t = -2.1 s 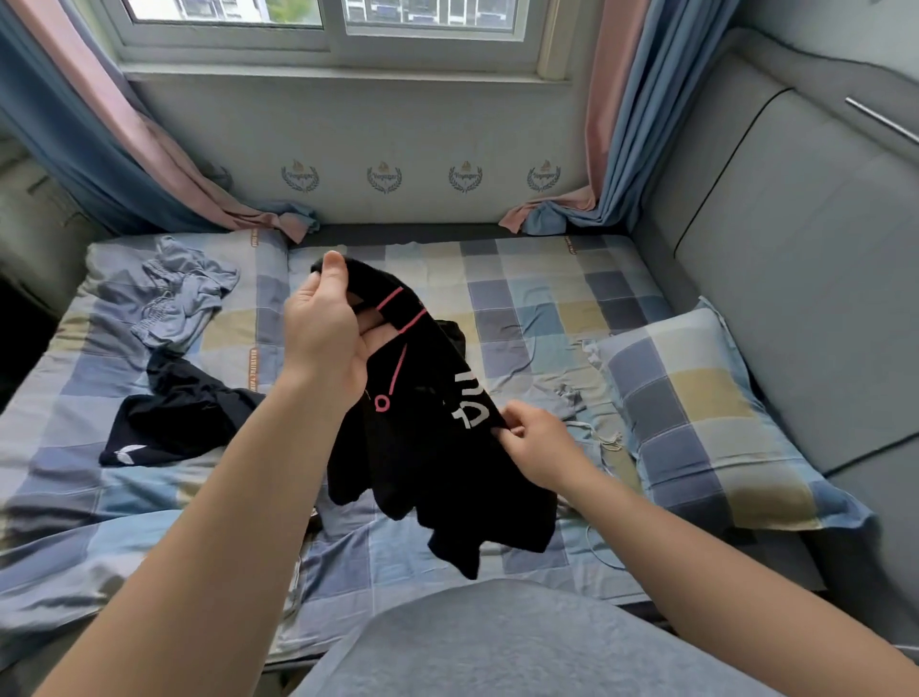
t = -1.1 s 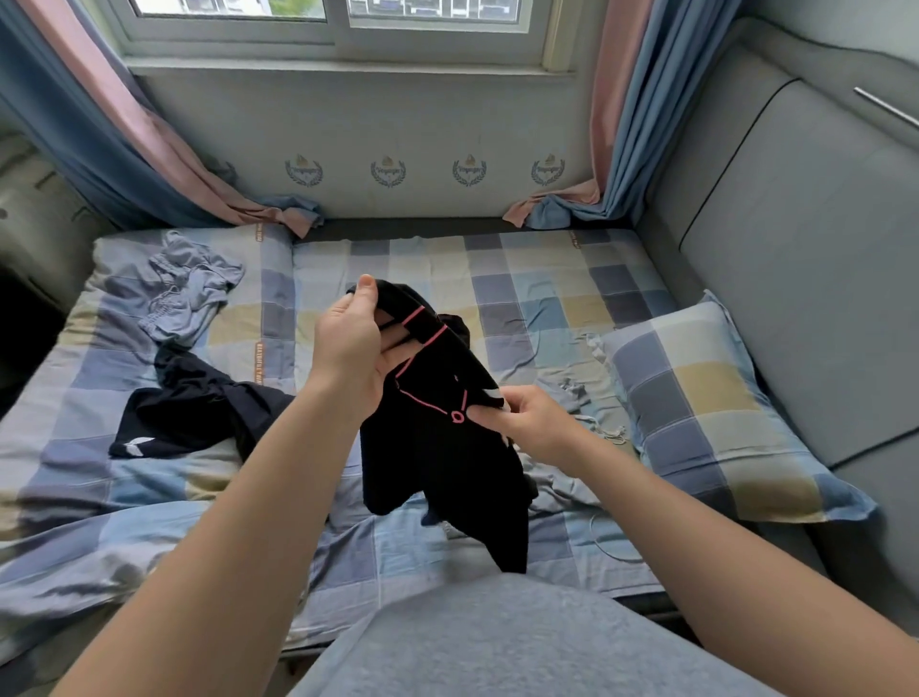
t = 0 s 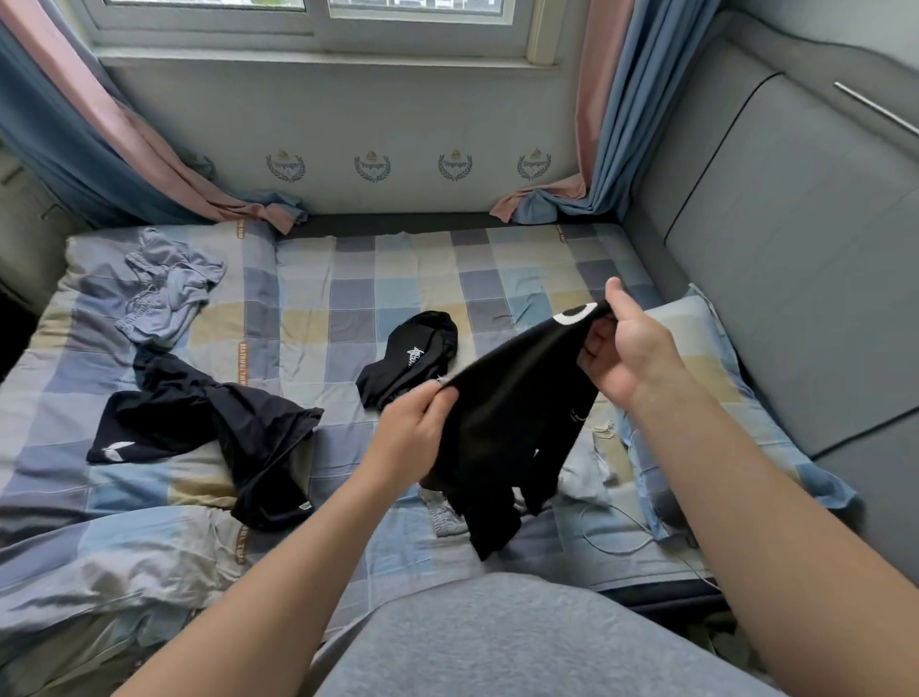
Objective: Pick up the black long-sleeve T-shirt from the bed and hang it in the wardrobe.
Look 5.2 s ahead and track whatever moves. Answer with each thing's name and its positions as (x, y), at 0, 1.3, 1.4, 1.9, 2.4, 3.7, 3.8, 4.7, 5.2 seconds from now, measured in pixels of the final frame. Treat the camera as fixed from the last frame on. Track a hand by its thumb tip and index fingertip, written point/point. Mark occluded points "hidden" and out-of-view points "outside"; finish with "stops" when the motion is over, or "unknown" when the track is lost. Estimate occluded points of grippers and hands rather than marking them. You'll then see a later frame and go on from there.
black sweatshirt with pink and white print: (510, 417) (500, 424) (487, 432) (413, 477) (417, 487) outside outside hidden hidden
left hand: (450, 392)/(442, 421) (396, 393)/(388, 402) (395, 374)/(392, 383) (428, 366)/(449, 363) (309, 405)/(348, 393) outside outside unknown
right hand: (598, 279)/(577, 300) (596, 309)/(591, 300) (599, 327)/(597, 321) (433, 409)/(430, 399) (550, 430)/(532, 423) outside outside unknown

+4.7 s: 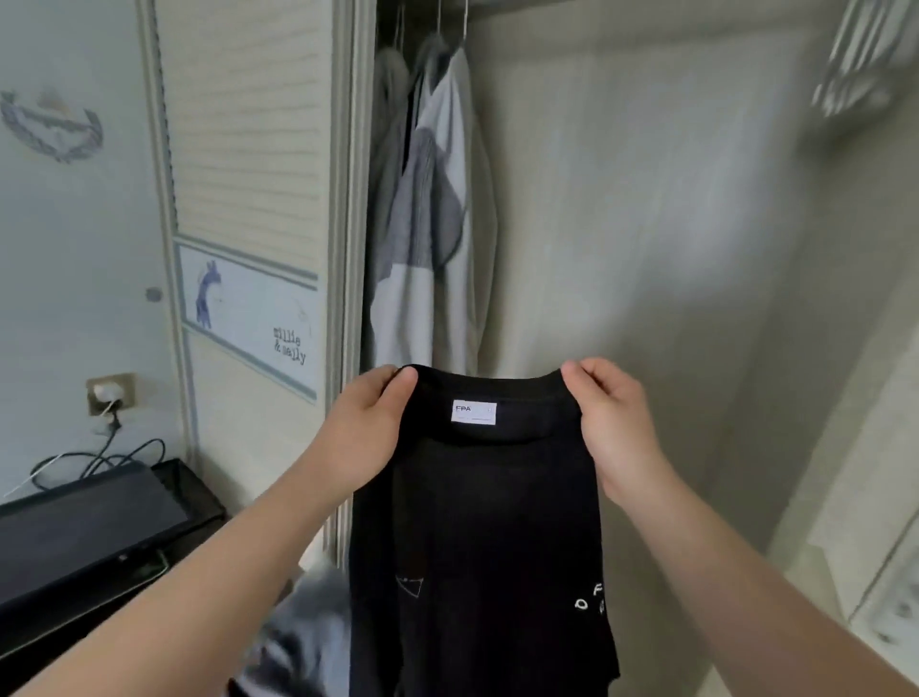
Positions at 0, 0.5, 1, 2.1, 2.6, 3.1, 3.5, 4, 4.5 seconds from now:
black sweatshirt with pink and white print: (488, 546) (524, 259) (546, 166) (544, 193) (494, 192) (225, 145) hidden hidden hidden
white wire hanger: hidden hidden hidden (692, 27) (693, 121) outside outside hidden hidden
left hand: (410, 368)/(429, 401) (513, 55)/(500, 92) outside (565, 27)/(559, 43) outside outside unknown
right hand: (563, 364)/(569, 397) (637, 57)/(633, 87) outside (743, 47)/(731, 46) (714, 4)/(697, 33) outside outside unknown

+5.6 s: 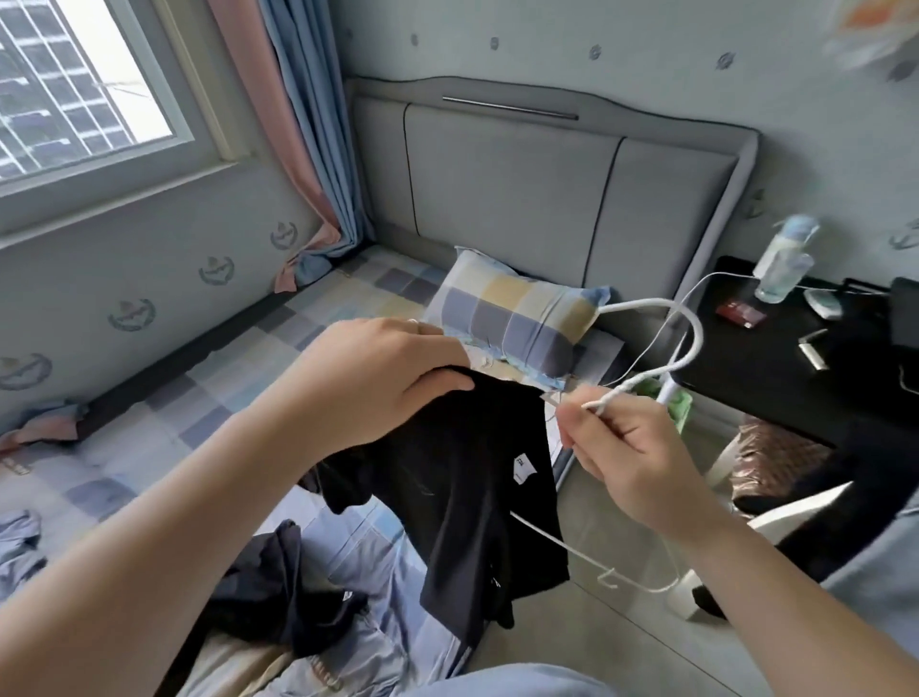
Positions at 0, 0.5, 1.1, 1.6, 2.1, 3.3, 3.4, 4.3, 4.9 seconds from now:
black sweatshirt with pink and white print: (459, 489) (416, 544) (427, 555) (415, 568) (396, 586) (394, 590) (393, 591) (467, 591) (486, 568)
white wire hanger: (567, 460) (519, 430) (463, 375) (444, 412) (396, 431) (382, 456) (382, 466) (522, 465) (569, 448)
left hand: (471, 367)/(469, 377) (488, 400)/(479, 416) (428, 388)/(440, 402) (419, 429)/(426, 442) (369, 440)/(387, 435) (365, 467)/(384, 473) (368, 477)/(386, 490) (361, 463)/(377, 462) (345, 476)/(354, 446)
right hand: (564, 394)/(574, 449) (536, 428)/(542, 465) (469, 473)/(463, 459) (497, 562)/(490, 554) (562, 552)/(533, 560) (555, 510)/(555, 519) (564, 491)/(570, 506) (511, 448)/(524, 478) (558, 427)/(602, 460)

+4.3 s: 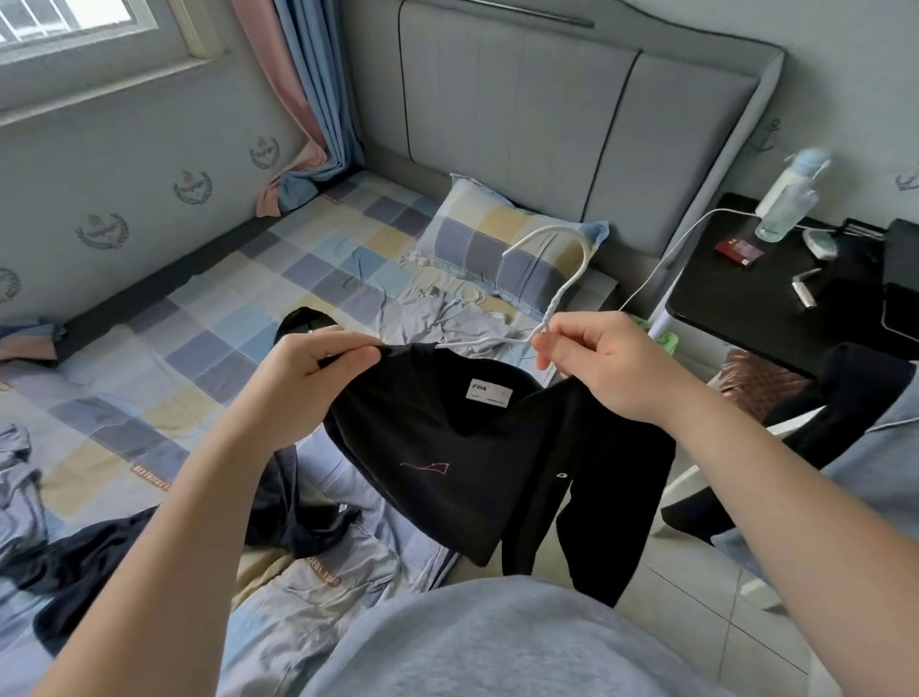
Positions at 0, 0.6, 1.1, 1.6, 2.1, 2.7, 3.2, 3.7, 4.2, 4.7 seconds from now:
black sweatshirt with pink and white print: (481, 467) (496, 453) (479, 471) (502, 487) (472, 457) (543, 460) (837, 619) outside outside outside
white wire hanger: (538, 352) (584, 336) (556, 362) (542, 366) (480, 313) (608, 328) outside outside hidden hidden
left hand: (374, 352)/(392, 349) (353, 372)/(362, 344) (322, 332)/(350, 334) (408, 359)/(417, 357) (341, 335)/(366, 327) (440, 326)/(463, 323) (788, 419)/(819, 426) outside outside outside
right hand: (531, 333)/(539, 367) (579, 313)/(615, 353) (564, 349)/(584, 393) (549, 352)/(552, 386) (640, 432)/(627, 427) (749, 419)/(761, 396) outside outside unknown

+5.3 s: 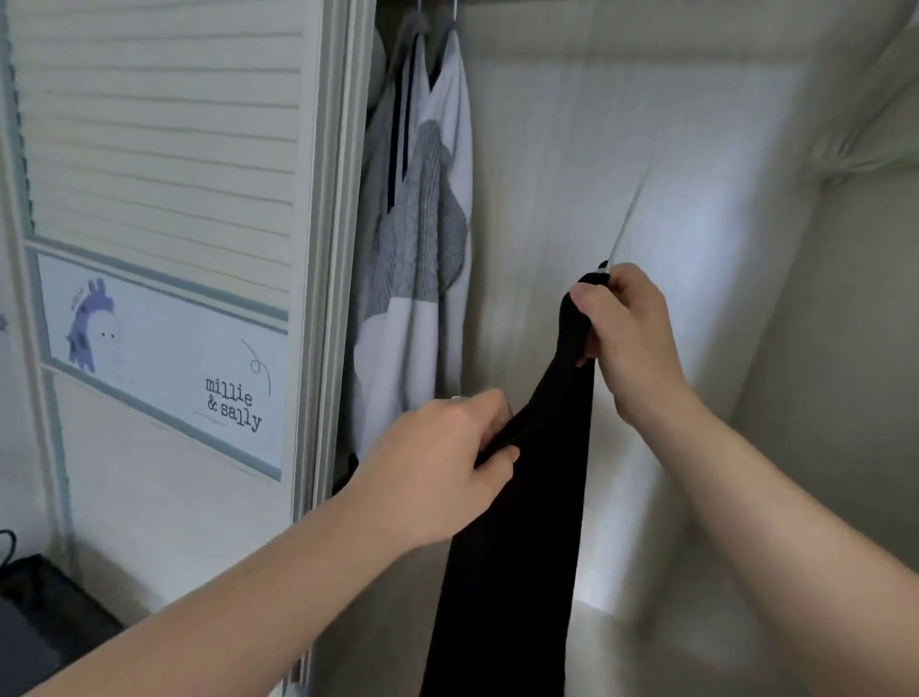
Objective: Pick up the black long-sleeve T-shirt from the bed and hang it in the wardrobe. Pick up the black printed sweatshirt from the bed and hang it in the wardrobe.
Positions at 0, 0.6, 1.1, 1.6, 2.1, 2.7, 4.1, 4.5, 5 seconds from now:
black sweatshirt with pink and white print: (520, 546) (591, 226) (578, 213) (502, 205) (452, 198) (496, 219) hidden hidden hidden
white wire hanger: (612, 259) outside (643, 21) (536, 22) (474, 38) (503, 13) hidden hidden hidden
left hand: (519, 449)/(490, 451) (592, 148)/(586, 137) (556, 160)/(557, 144) (480, 138)/(482, 125) (434, 140)/(438, 131) (350, 142)/(342, 130) unknown
right hand: (577, 292)/(587, 298) (649, 20)/(660, 25) (601, 52)/(608, 62) (512, 58)/(514, 65) (465, 62)/(458, 71) (412, 105)/(414, 50) unknown

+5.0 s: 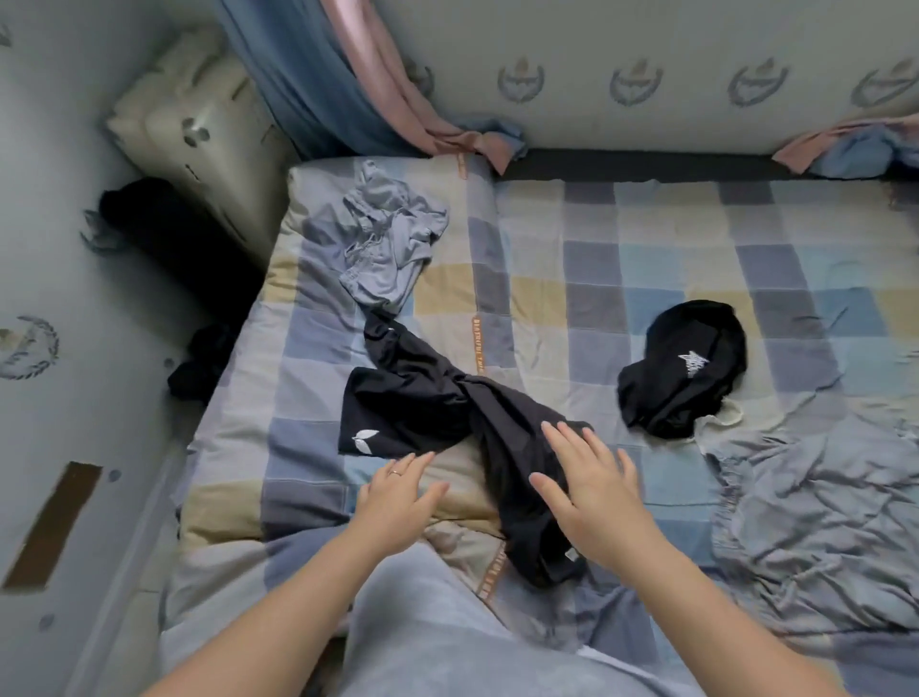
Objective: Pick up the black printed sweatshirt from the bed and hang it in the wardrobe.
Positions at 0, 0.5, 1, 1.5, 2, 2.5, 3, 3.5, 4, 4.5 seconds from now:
black long-sleeve T-shirt with white leaf logo: (467, 410) (467, 410) (470, 419) (469, 414) (533, 416) (739, 586) outside outside outside outside
left hand: (441, 480)/(431, 450) (365, 401)/(341, 387) (364, 416)/(368, 410) (357, 419)/(371, 411) (386, 413)/(401, 403) (482, 476)/(492, 444) (401, 466)/(413, 408) (593, 475)/(629, 458) unknown
right hand: (533, 467)/(545, 418) (398, 371)/(407, 347) (383, 343)/(397, 330) (412, 323)/(407, 332) (624, 320)/(604, 303) outside unknown

